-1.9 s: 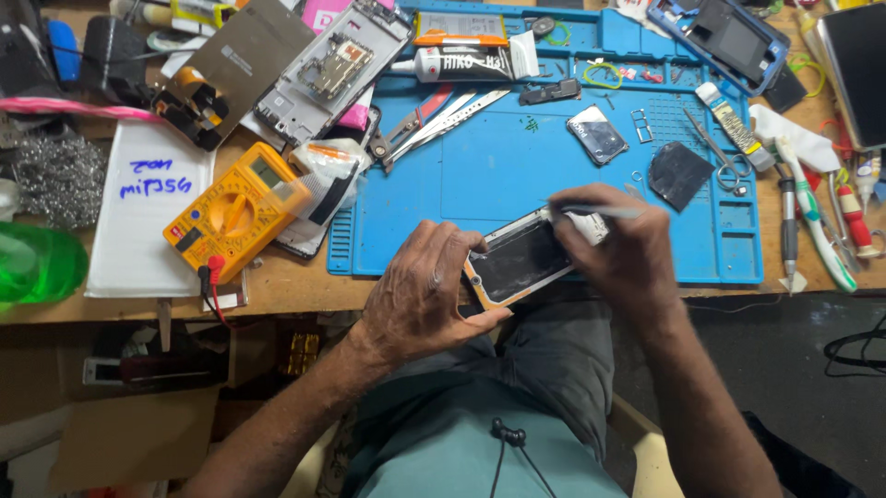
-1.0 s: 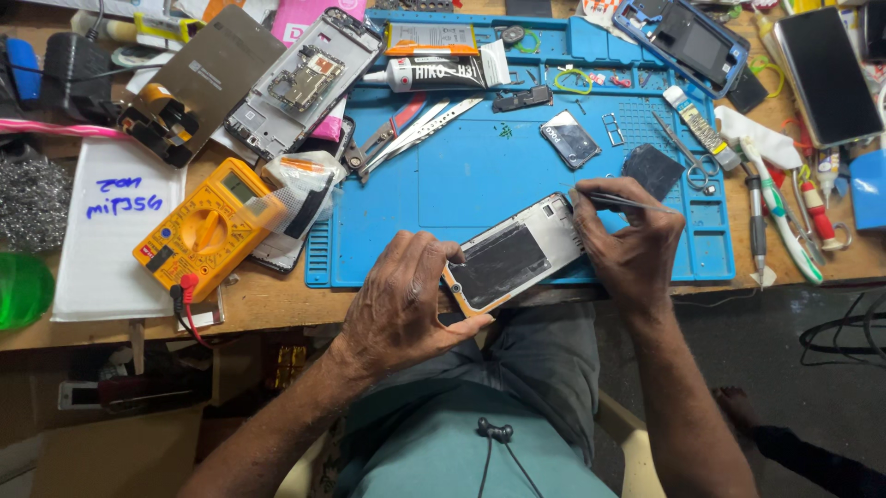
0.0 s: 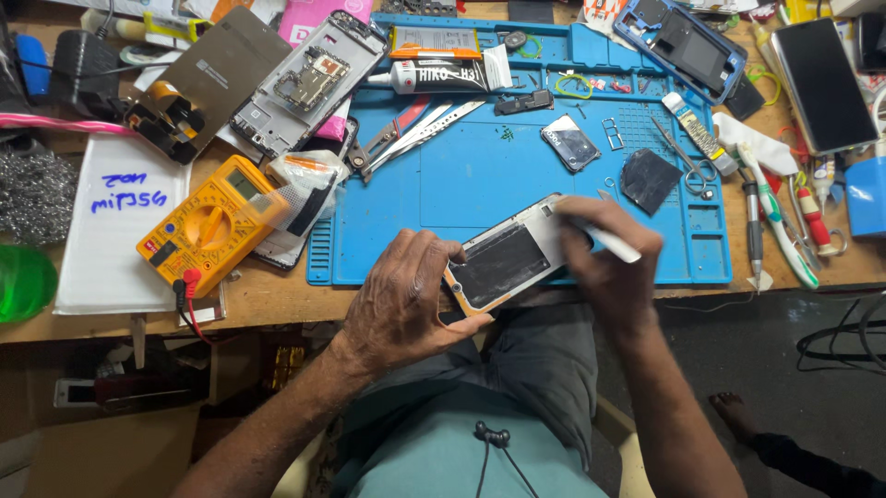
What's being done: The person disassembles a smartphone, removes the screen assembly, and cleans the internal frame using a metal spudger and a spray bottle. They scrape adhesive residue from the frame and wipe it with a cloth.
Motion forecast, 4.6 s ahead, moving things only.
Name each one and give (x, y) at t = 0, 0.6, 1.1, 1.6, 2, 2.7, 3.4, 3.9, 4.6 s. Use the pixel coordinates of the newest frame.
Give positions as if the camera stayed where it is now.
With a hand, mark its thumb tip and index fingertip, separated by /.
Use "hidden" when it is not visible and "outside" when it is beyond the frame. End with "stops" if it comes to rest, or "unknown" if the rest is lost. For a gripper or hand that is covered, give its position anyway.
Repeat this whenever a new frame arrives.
metal tweezers: (601, 237) (536, 283) (540, 274) (515, 297) (524, 255) (521, 243) (516, 255) stops
left hand: (486, 323)/(458, 256) (487, 323)/(438, 247) (488, 318)/(436, 247) (486, 315)/(435, 248) (490, 317)/(436, 252) stops
right hand: (564, 216)/(565, 197) (493, 266)/(496, 250) (484, 267)/(483, 249) (467, 274)/(474, 261) (472, 251)/(474, 241) (467, 246)/(476, 236) (462, 257)/(469, 248) (465, 255)/(472, 244) (470, 255)/(476, 242)

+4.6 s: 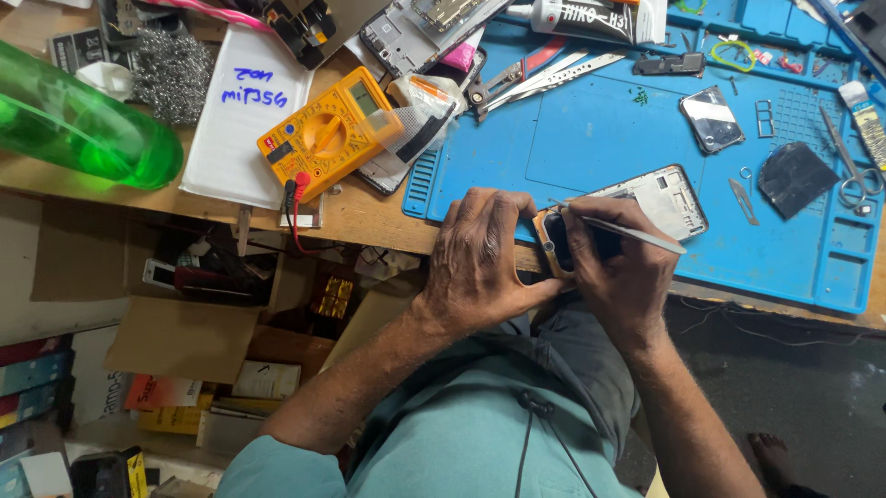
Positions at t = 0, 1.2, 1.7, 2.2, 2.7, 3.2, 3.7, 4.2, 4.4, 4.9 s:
smartphone frame with orange end and black panel: (620, 216) (609, 218) (621, 167) (587, 216) (600, 226) (596, 220) stops
metal tweezers: (626, 231) (748, 238) (739, 235) (717, 291) (742, 300) (798, 336) (709, 231) (682, 224) (680, 222) (660, 227)
left hand: (562, 284)/(529, 213) (564, 273)/(537, 185) (560, 125)/(581, 78) (573, 133)/(603, 137) (603, 184)/(631, 171) (530, 292)/(522, 248) (563, 269)/(619, 239) (572, 275)/(618, 240) stops
right hand: (566, 219)/(577, 207) (681, 212)/(695, 194) (687, 205)/(706, 160) (682, 277)/(683, 241) (719, 285)/(693, 254) (730, 304)/(723, 280) (655, 204)/(668, 183) (638, 200)/(645, 179) (637, 201)/(644, 178) (630, 201)/(634, 171)

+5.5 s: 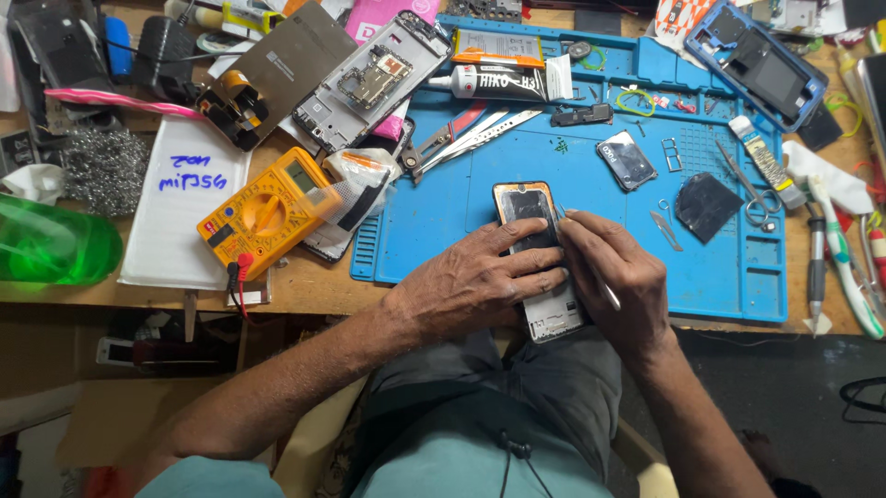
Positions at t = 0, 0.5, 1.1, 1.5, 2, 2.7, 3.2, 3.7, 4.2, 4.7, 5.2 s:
smartphone frame with orange end and black panel: (539, 259) (536, 260) (535, 263) (530, 262) (509, 251) (506, 246) (523, 247) (538, 240) (546, 252) (539, 239) (534, 239)
metal tweezers: (595, 270) (596, 261) (604, 292) (614, 325) (683, 296) (692, 258) stops
crumpled white cloth: (363, 176) (363, 176) (363, 176) (363, 176) (363, 176) (363, 176) (363, 176) (363, 176) (360, 174) (391, 110) (447, 164)
left hand: (524, 311)/(559, 272) (523, 315)/(561, 276) (518, 317)/(562, 276) (519, 321)/(562, 277) (493, 304)/(544, 262) (490, 300)/(531, 265) (508, 307)/(545, 264) (521, 299)/(552, 253) (522, 301)/(549, 257) (521, 305)/(552, 251) (478, 249)/(476, 214)
right hand: (565, 237)/(565, 213) (569, 240)/(567, 217) (576, 271)/(576, 247) (581, 298)/(582, 278) (655, 285)/(678, 240) (858, 171)/(858, 162) (851, 112)/(853, 104) (531, 152)/(525, 131) (378, 147)/(387, 140) (431, 108)/(419, 92) (501, 189)/(498, 169)

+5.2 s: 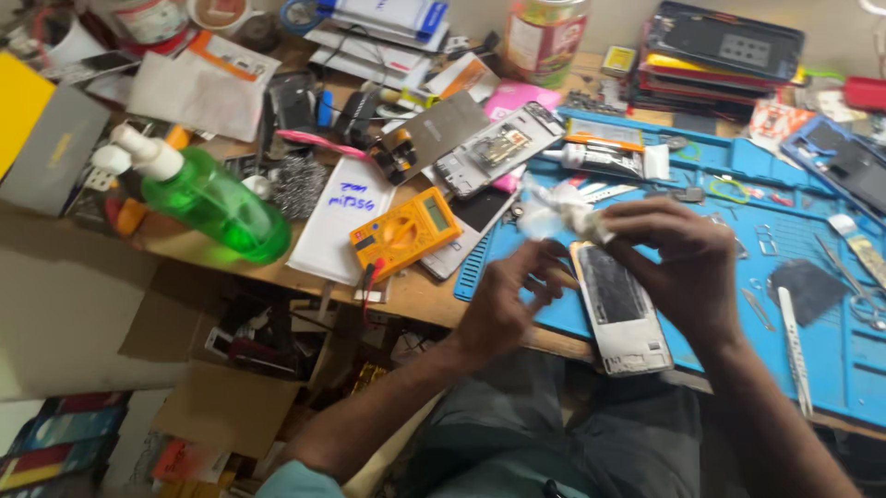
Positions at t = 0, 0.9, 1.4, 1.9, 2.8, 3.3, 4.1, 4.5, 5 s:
crumpled white cloth: (561, 212) (743, 298) (734, 317) (726, 334) (729, 336) (696, 309) (684, 314) (662, 307) (659, 305)
yellow multimeter: (404, 234) (404, 234) (410, 231) (405, 218) (351, 204) (348, 211) stops
left hand: (574, 289)/(573, 262) (363, 174)/(350, 149) (396, 216)/(406, 223) (402, 216)/(383, 218) (361, 230)/(339, 195) (582, 396)/(620, 341) (613, 398)/(642, 345) stops
right hand: (601, 242)/(600, 224) (770, 331)/(744, 304) unknown

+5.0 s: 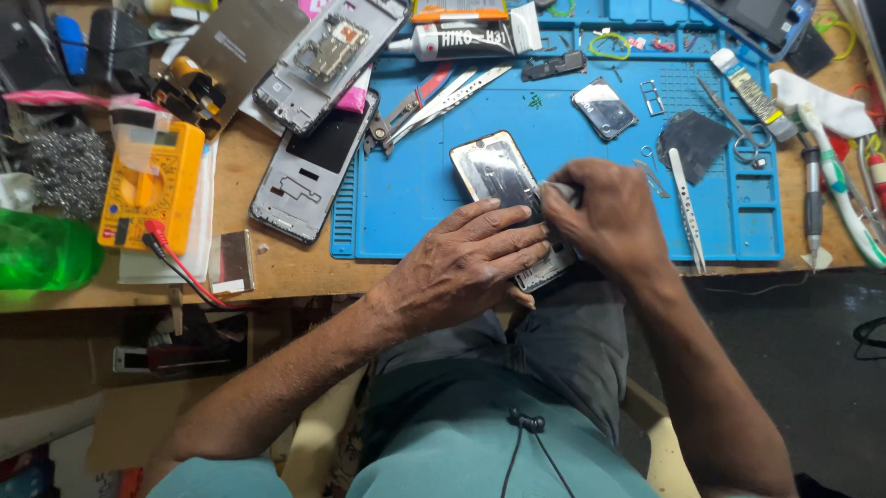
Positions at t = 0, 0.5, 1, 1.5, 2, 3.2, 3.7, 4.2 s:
metal tweezers: (687, 209) (687, 209) (687, 209) (687, 209) (687, 209) (709, 302) (672, 300) (664, 301)
crumpled white cloth: (556, 195) (556, 195) (564, 208) (589, 255) (606, 196) (638, 164) stops
right hand: (549, 197)/(558, 194) (548, 198)/(556, 191) (552, 207)/(561, 199) (578, 256)/(585, 248) (594, 194)/(597, 179) (617, 266)/(622, 252) (595, 269)/(601, 255) (592, 265)/(596, 252)

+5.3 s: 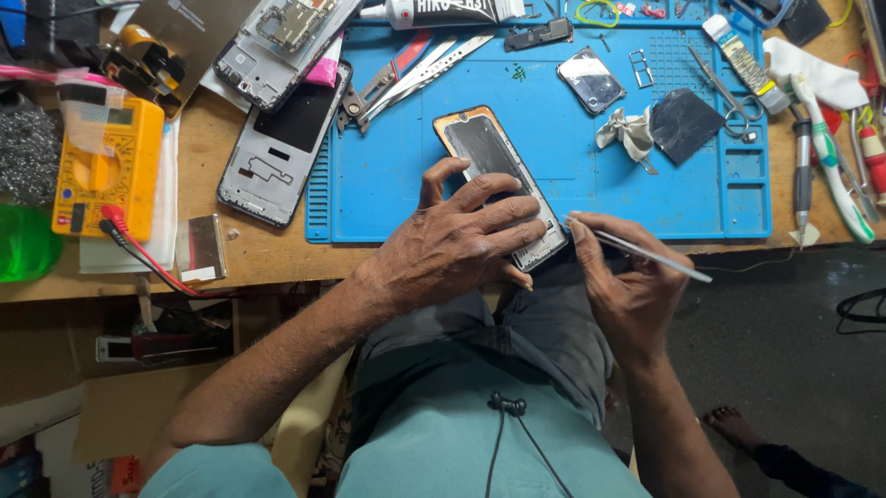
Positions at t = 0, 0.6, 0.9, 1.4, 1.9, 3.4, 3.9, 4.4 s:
metal tweezers: (642, 252) (634, 246) (627, 246) (620, 225) (629, 232) (586, 171) (598, 169) (579, 126)
right hand: (576, 230)/(582, 216) (573, 224)/(576, 210) (572, 222)/(576, 209) (567, 212)/(570, 200) (569, 204)/(571, 195) (540, 169)/(544, 154) (536, 151)/(542, 142) (519, 128)/(524, 115)

